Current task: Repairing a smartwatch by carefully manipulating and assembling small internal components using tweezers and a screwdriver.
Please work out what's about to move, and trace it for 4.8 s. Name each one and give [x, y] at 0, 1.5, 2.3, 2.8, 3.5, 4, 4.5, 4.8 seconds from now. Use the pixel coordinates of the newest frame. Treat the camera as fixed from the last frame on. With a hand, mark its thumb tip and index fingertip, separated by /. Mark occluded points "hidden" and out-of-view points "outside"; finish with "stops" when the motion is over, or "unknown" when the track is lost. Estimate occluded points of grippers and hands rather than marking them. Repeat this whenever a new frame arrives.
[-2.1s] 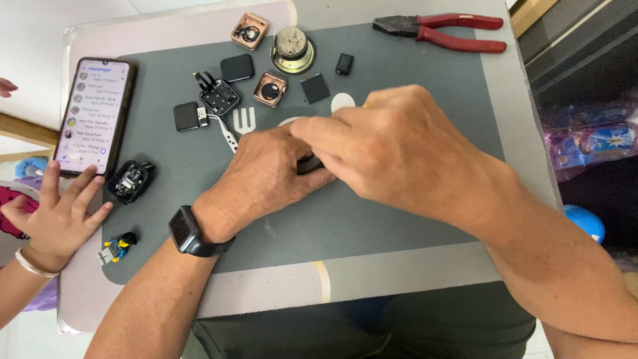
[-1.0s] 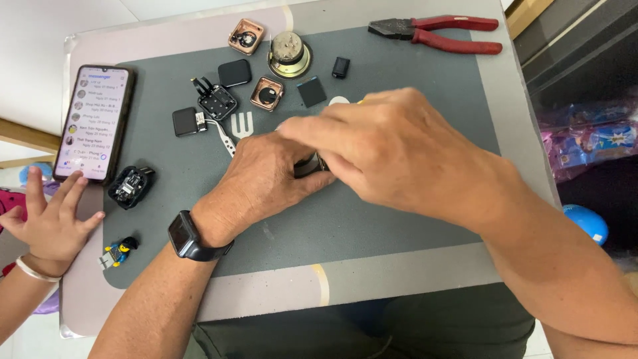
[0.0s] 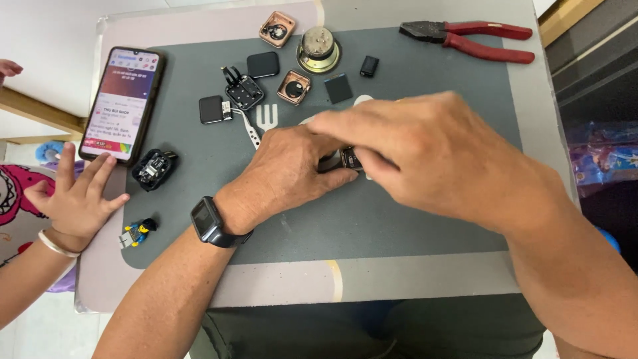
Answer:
opened smartwatch with dark strap: [349, 160] [345, 159] [350, 159] [348, 159] [346, 158] [362, 157] [355, 158] [352, 160]
left hand: [347, 173]/[341, 158] [349, 173]/[336, 157] [350, 173]/[334, 161] [351, 173]/[346, 154] [349, 172]/[334, 159] [381, 170]/[357, 136] [358, 174]/[366, 142] [355, 175]/[354, 151]
right hand: [366, 135]/[312, 122] [359, 119]/[343, 134] [365, 141]/[311, 123] [366, 117]/[360, 140] [356, 117]/[337, 125] [364, 115]/[335, 91] [384, 136]/[334, 110] [372, 137]/[332, 118]

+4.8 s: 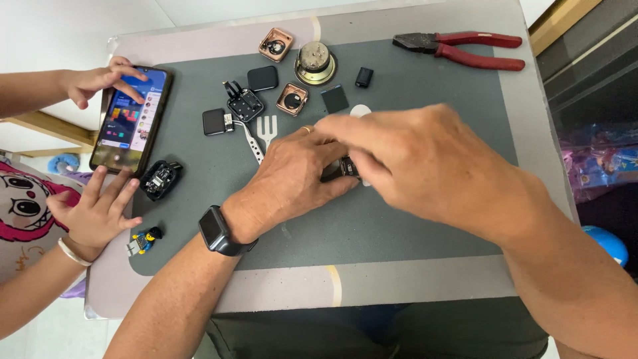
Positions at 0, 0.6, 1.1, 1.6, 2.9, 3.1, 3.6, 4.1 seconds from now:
opened smartwatch with dark strap: [347, 168] [344, 170] [338, 173] [338, 169] [338, 170] [337, 170] [328, 174] [337, 170]
left hand: [350, 182]/[349, 159] [344, 180]/[346, 160] [340, 183]/[340, 165] [339, 185]/[339, 163] [337, 181]/[321, 174] [338, 184]/[343, 160] [342, 178]/[342, 149] [339, 185]/[342, 165]
right hand: [362, 146]/[322, 129] [356, 145]/[318, 132] [339, 158]/[304, 140] [354, 153]/[308, 150] [350, 153]/[300, 142] [355, 135]/[329, 136] [355, 163]/[297, 152] [338, 137]/[318, 135]

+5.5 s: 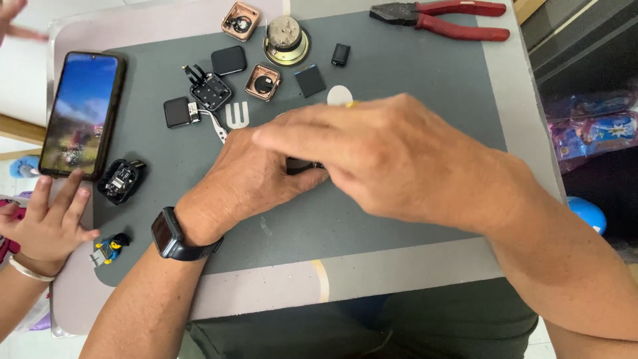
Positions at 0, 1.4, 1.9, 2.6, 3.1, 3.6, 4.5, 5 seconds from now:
opened smartwatch with dark strap: [307, 165] [313, 160] [318, 158] [322, 159] [326, 160] [324, 162] [319, 164] [328, 162]
left hand: [322, 173]/[319, 119] [322, 172]/[325, 145] [320, 175]/[314, 153] [322, 180]/[305, 155] [333, 187]/[333, 140] [332, 181]/[321, 157] [318, 178]/[314, 158] [323, 181]/[332, 145]
right hand: [330, 138]/[262, 135] [325, 123]/[352, 153] [335, 141]/[267, 133] [340, 142]/[269, 109] [329, 123]/[295, 110] [330, 134]/[275, 122] [320, 137]/[271, 125] [323, 130]/[357, 139]

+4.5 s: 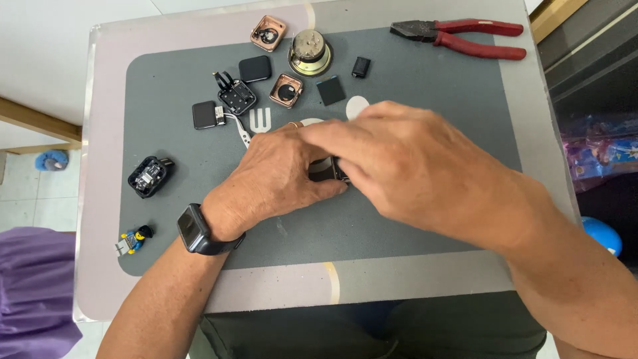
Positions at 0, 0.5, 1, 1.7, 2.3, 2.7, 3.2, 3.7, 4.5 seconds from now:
opened smartwatch with dark strap: [336, 171] [346, 169] [338, 176] [339, 186] [338, 184] [343, 180] [338, 180] [344, 172] [345, 170]
left hand: [335, 184]/[332, 165] [339, 188]/[350, 154] [336, 191]/[345, 127] [329, 198]/[350, 157] [330, 194]/[350, 137] [337, 199]/[344, 166] [340, 195]/[348, 128] [340, 192]/[346, 155] [340, 189]/[344, 156]
right hand: [343, 145]/[299, 132] [345, 138]/[376, 148] [355, 154]/[304, 153] [344, 141]/[332, 161] [349, 146]/[319, 157] [348, 140]/[318, 128] [350, 156]/[284, 150] [348, 129]/[318, 115] [354, 145]/[292, 126]

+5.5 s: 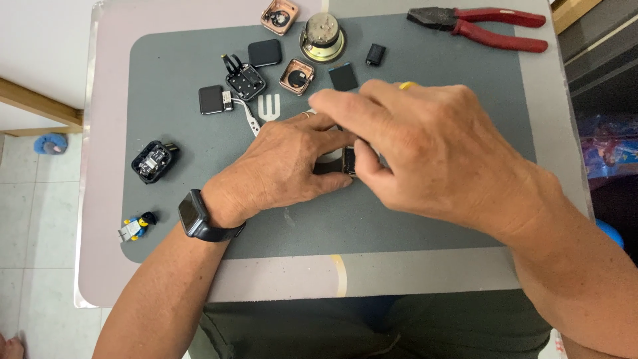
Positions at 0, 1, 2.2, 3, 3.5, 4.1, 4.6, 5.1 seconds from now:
black and yellow screwdriver: [406, 87] [367, 136] hidden hidden [368, 139] [384, 131] [367, 139] [374, 136]
right hand: [378, 122]/[328, 106] [367, 119]/[320, 104] [365, 129]/[308, 114] [350, 117]/[323, 119] [363, 132]/[311, 109] [358, 127]/[394, 141] [369, 135]/[316, 109] [360, 126]/[332, 92]

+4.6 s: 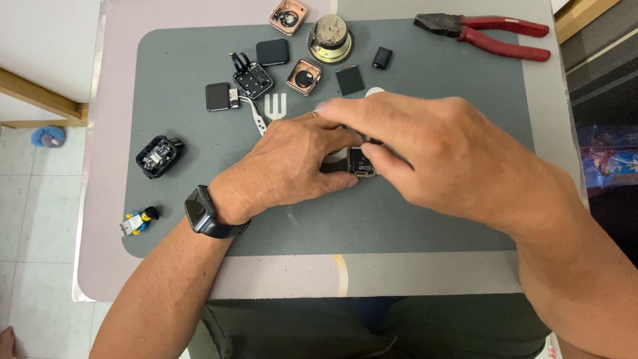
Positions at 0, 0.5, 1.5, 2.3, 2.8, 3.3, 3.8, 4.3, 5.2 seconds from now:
black and yellow screwdriver: [375, 141] [381, 138] [381, 140] [376, 135] [387, 141] [381, 132] [389, 132] [377, 139] [376, 139]
right hand: [376, 137]/[326, 110] [367, 128]/[342, 93] [366, 116]/[344, 122] [371, 126]/[323, 97] [363, 117]/[340, 119] [385, 123]/[336, 99] [361, 117]/[349, 109] [369, 135]/[331, 109] [380, 131]/[325, 109]

